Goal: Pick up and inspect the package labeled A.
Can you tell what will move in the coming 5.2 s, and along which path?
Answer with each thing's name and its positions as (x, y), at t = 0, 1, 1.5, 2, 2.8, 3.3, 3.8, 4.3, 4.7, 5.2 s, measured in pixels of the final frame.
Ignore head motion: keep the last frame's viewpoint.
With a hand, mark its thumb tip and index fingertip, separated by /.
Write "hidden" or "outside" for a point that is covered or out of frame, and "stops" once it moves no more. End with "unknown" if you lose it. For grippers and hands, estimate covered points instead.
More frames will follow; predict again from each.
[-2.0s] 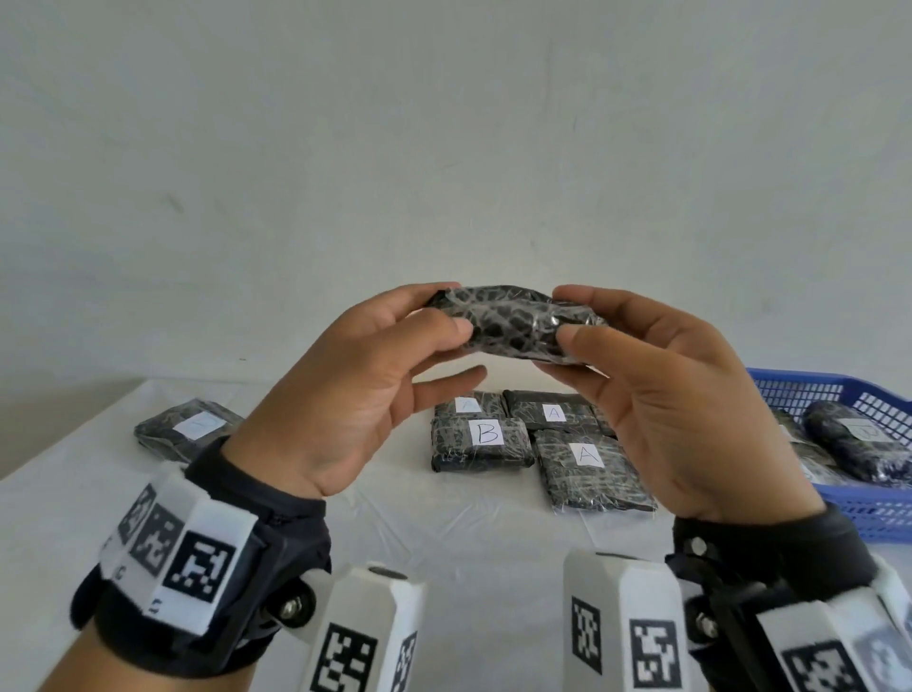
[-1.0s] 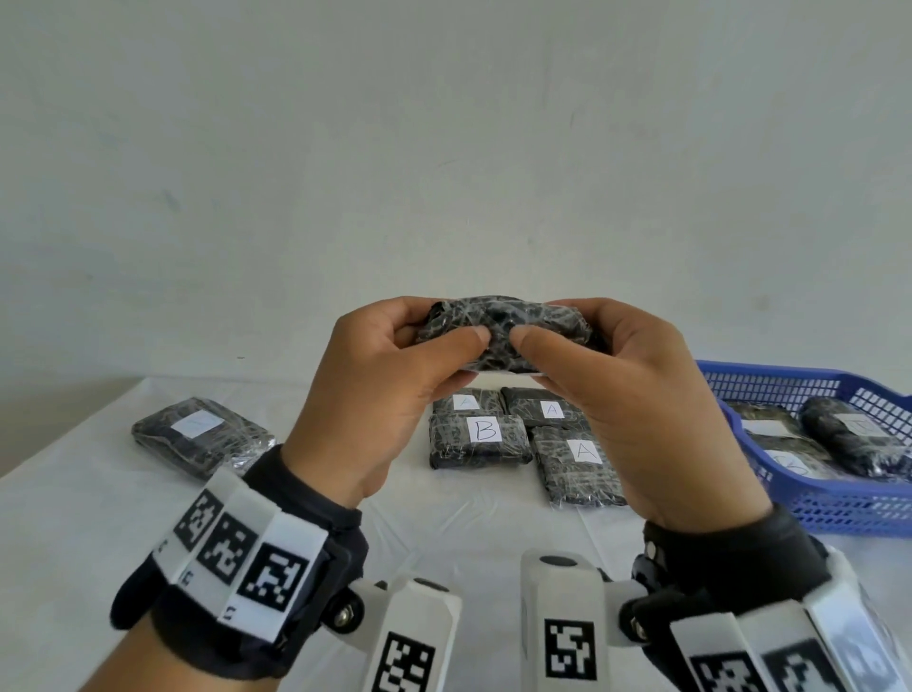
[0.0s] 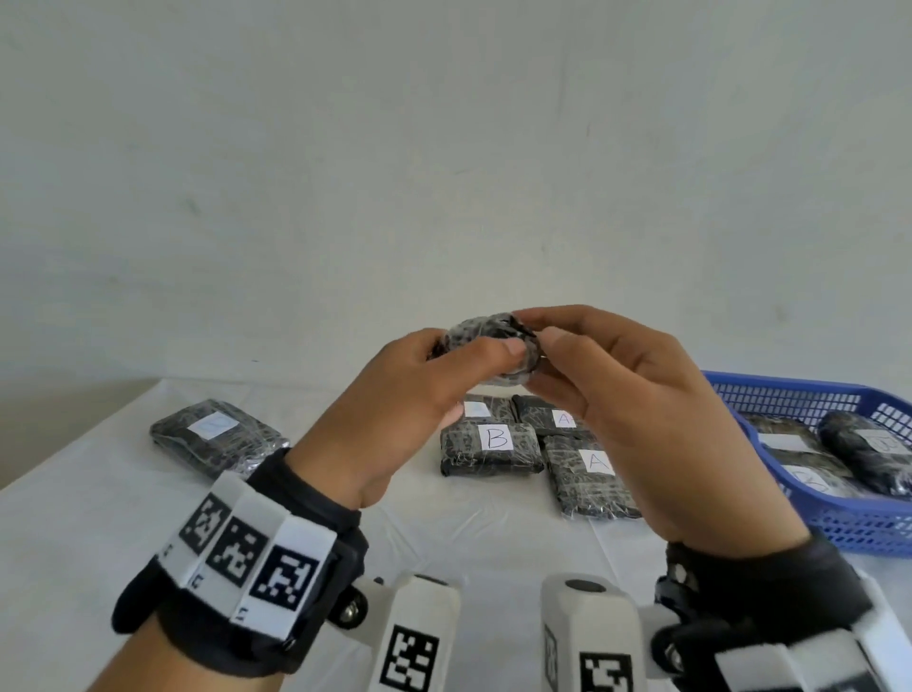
small dark plastic-wrapped package labeled A: (492, 348) (521, 383) (533, 340) (534, 373) (541, 371) (531, 354) (687, 407) outside outside outside
left hand: (519, 339)/(507, 366) (517, 371)/(520, 380) (545, 408)/(503, 261) (536, 364)/(556, 354) (525, 362)/(545, 370) (484, 332)/(481, 341) (579, 427)/(561, 380) (832, 512)/(812, 470) (839, 489)/(792, 469) (837, 486)/(797, 472)
right hand: (538, 336)/(509, 331) (529, 384)/(500, 353) (542, 358)/(511, 356) (556, 353)/(511, 364) (537, 362)/(523, 368) (529, 388)/(533, 316) (662, 402)/(651, 360) outside outside outside

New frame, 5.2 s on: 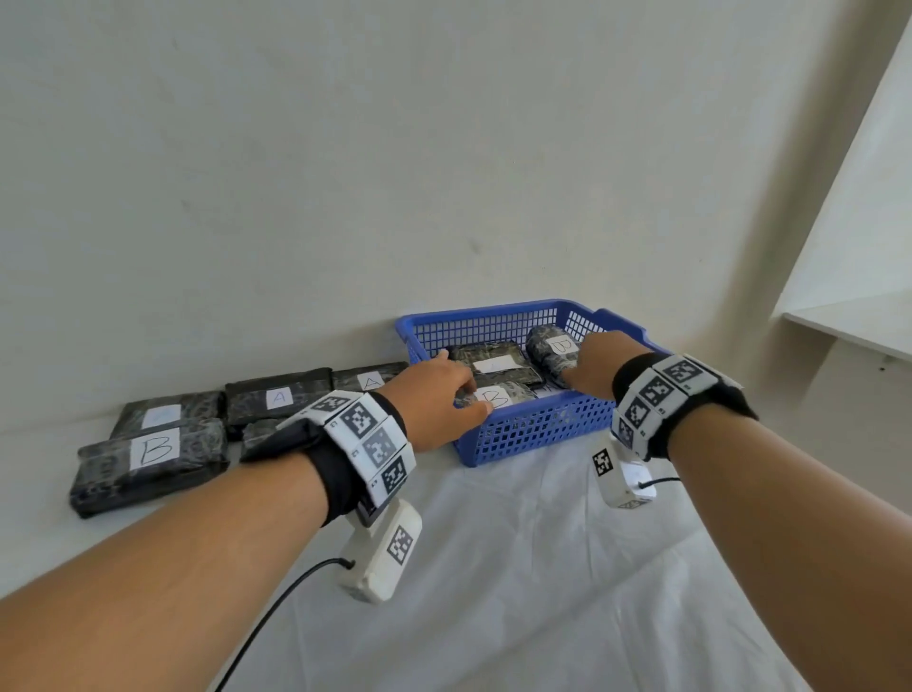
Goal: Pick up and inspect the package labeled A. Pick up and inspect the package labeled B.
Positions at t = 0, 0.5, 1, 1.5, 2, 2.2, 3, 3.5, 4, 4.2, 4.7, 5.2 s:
small dark plastic-wrapped package labeled A: (582, 377) (544, 392) hidden hidden hidden hidden hidden hidden hidden hidden hidden hidden
left hand: (490, 402)/(472, 396) (39, 378)/(30, 393) outside outside outside outside outside outside outside outside outside outside
right hand: (566, 361)/(591, 379) (88, 402)/(113, 421) outside outside outside outside outside outside outside outside outside outside

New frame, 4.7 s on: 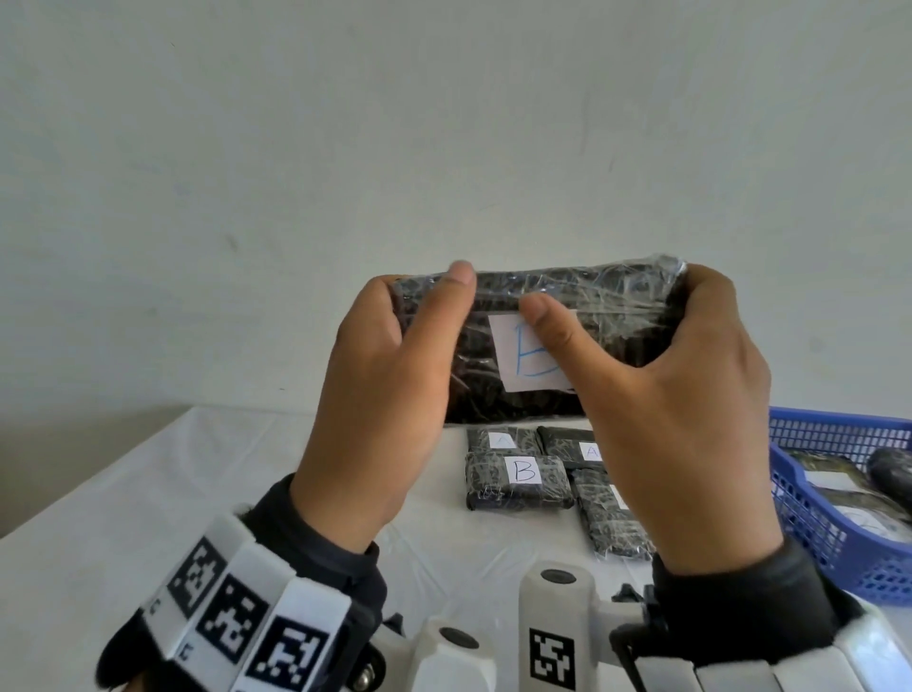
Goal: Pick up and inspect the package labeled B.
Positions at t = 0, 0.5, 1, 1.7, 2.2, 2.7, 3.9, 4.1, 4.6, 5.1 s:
large flat dark plastic-wrapped package labeled B: (536, 341) (539, 325) (540, 330) (530, 315) (525, 304) (539, 310) (548, 322) (551, 336) (536, 357) (532, 349)
left hand: (477, 266)/(458, 308) (440, 287)/(479, 295) (488, 296)/(488, 291) (460, 293)/(481, 280) (425, 278)/(456, 250) (496, 311)/(479, 266) (453, 292)/(489, 303) (455, 274)/(465, 304) (513, 315)/(477, 341) (523, 323)/(468, 329)
right hand: (538, 295)/(622, 291) (660, 276)/(650, 268) (607, 269)/(653, 261) (601, 269)/(630, 250) (638, 286)/(646, 254) (559, 300)/(612, 275) (656, 291)/(643, 247) (682, 265)/(615, 327) (576, 320)/(592, 341) (540, 319)/(582, 334)

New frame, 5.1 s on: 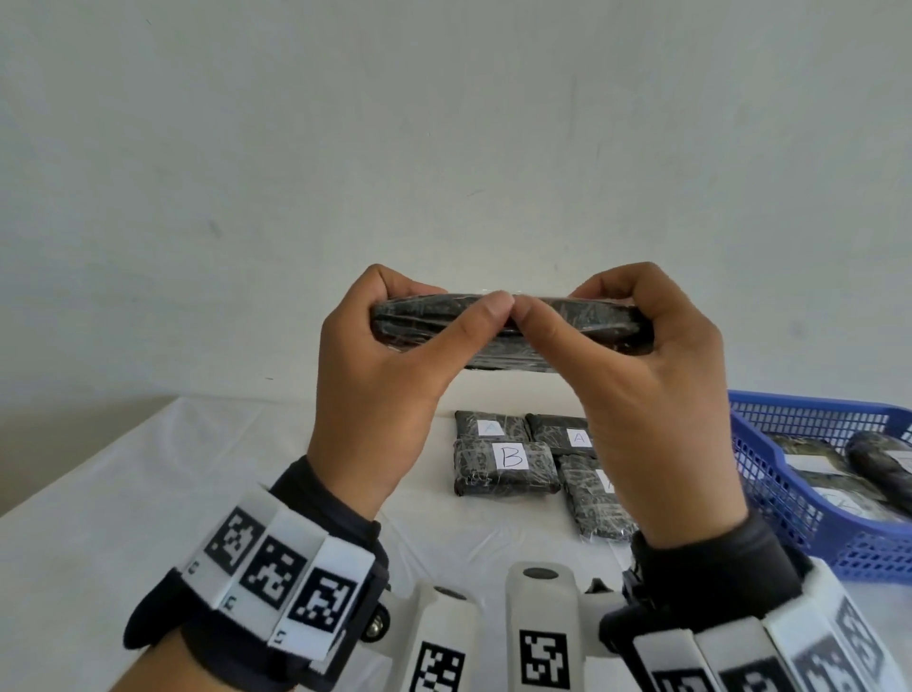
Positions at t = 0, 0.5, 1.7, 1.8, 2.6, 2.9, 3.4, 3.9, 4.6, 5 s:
large flat dark plastic-wrapped package labeled B: (512, 330) (516, 330) (526, 360) (524, 364) (530, 328) (536, 337) (535, 328) (528, 308) (527, 309) (514, 301)
left hand: (501, 302)/(448, 310) (444, 259)/(437, 323) (483, 291)/(463, 326) (484, 294)/(464, 331) (445, 284)/(473, 298) (492, 293)/(479, 302) (479, 294)/(474, 302) (444, 276)/(460, 269) (476, 304)/(466, 271) (429, 292)/(451, 272)
right hand: (518, 299)/(563, 316) (563, 285)/(583, 309) (551, 283)/(598, 325) (538, 290)/(601, 327) (633, 263)/(625, 340) (592, 266)/(638, 303) (546, 282)/(616, 299) (627, 270)/(648, 272) (543, 287)/(650, 240) (634, 280)/(647, 252)

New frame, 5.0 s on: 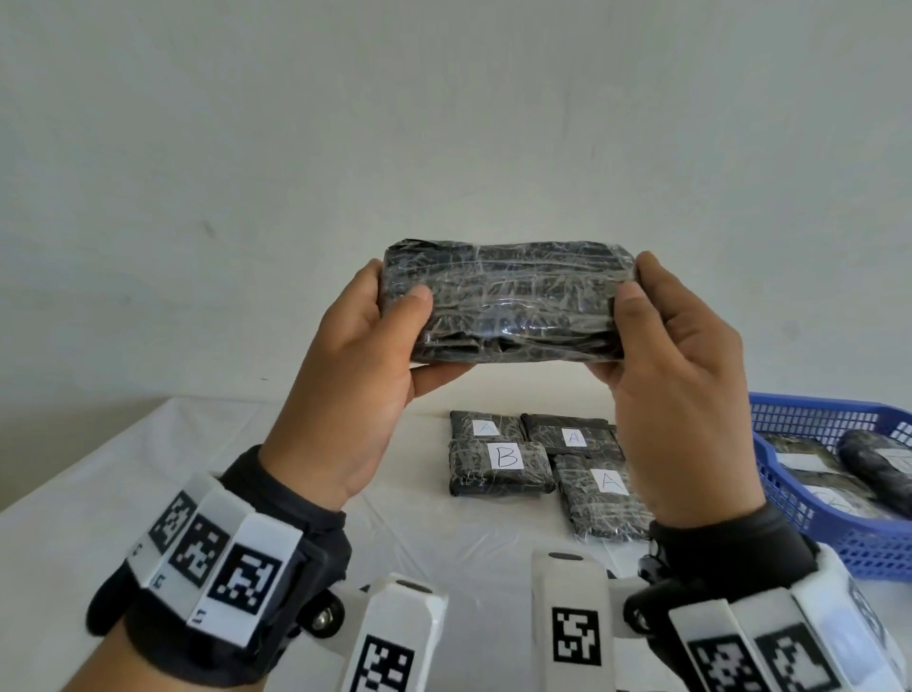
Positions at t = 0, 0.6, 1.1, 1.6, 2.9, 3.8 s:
large flat dark plastic-wrapped package labeled B: (509, 301) (507, 306) (517, 311) (521, 322) (508, 349) (511, 349)
left hand: (423, 292)/(445, 272) (467, 326)/(458, 286) (449, 289)/(440, 274) (504, 317)/(503, 307) (471, 294)/(511, 314) (484, 301)/(481, 349)
right hand: (627, 281)/(641, 252) (528, 317)/(619, 236) (591, 273)/(598, 292) (531, 289)/(631, 288) (481, 360)/(527, 291) (520, 307)/(544, 350)

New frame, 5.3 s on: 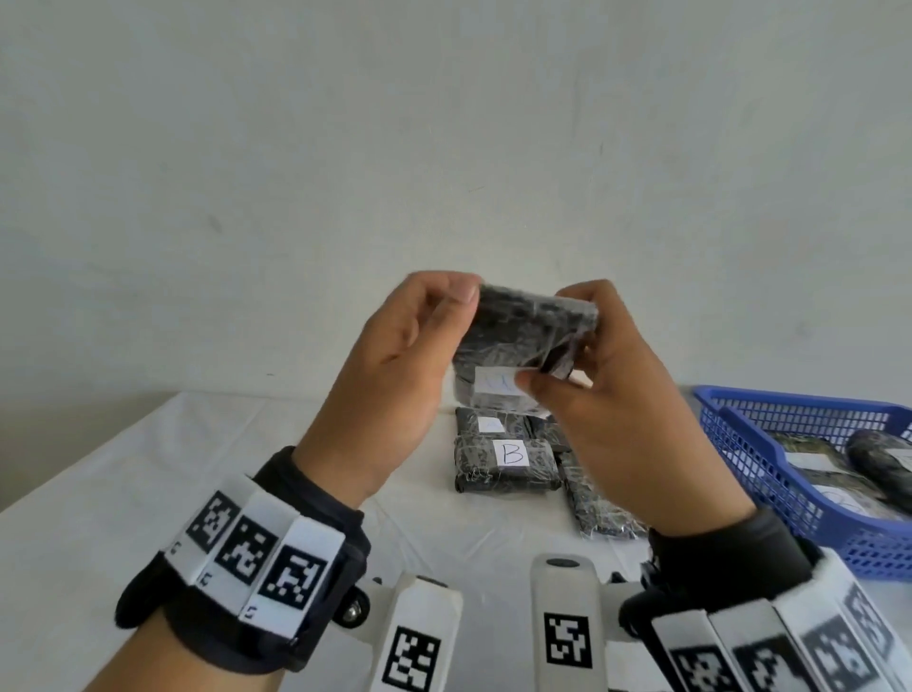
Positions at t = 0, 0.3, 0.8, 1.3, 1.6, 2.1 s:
large flat dark plastic-wrapped package labeled B: (519, 347) (520, 345) (518, 344) (489, 369) (477, 362) (353, 376)
left hand: (475, 285)/(486, 298) (489, 313)/(497, 327) (454, 315)/(489, 321) (423, 273)/(451, 294) (429, 297)/(429, 302) (316, 361)/(292, 355)
right hand: (524, 374)/(543, 330) (535, 308)/(536, 324) (572, 322)/(544, 331) (503, 331)/(524, 296) (445, 436)/(496, 296) (458, 452)/(475, 421)

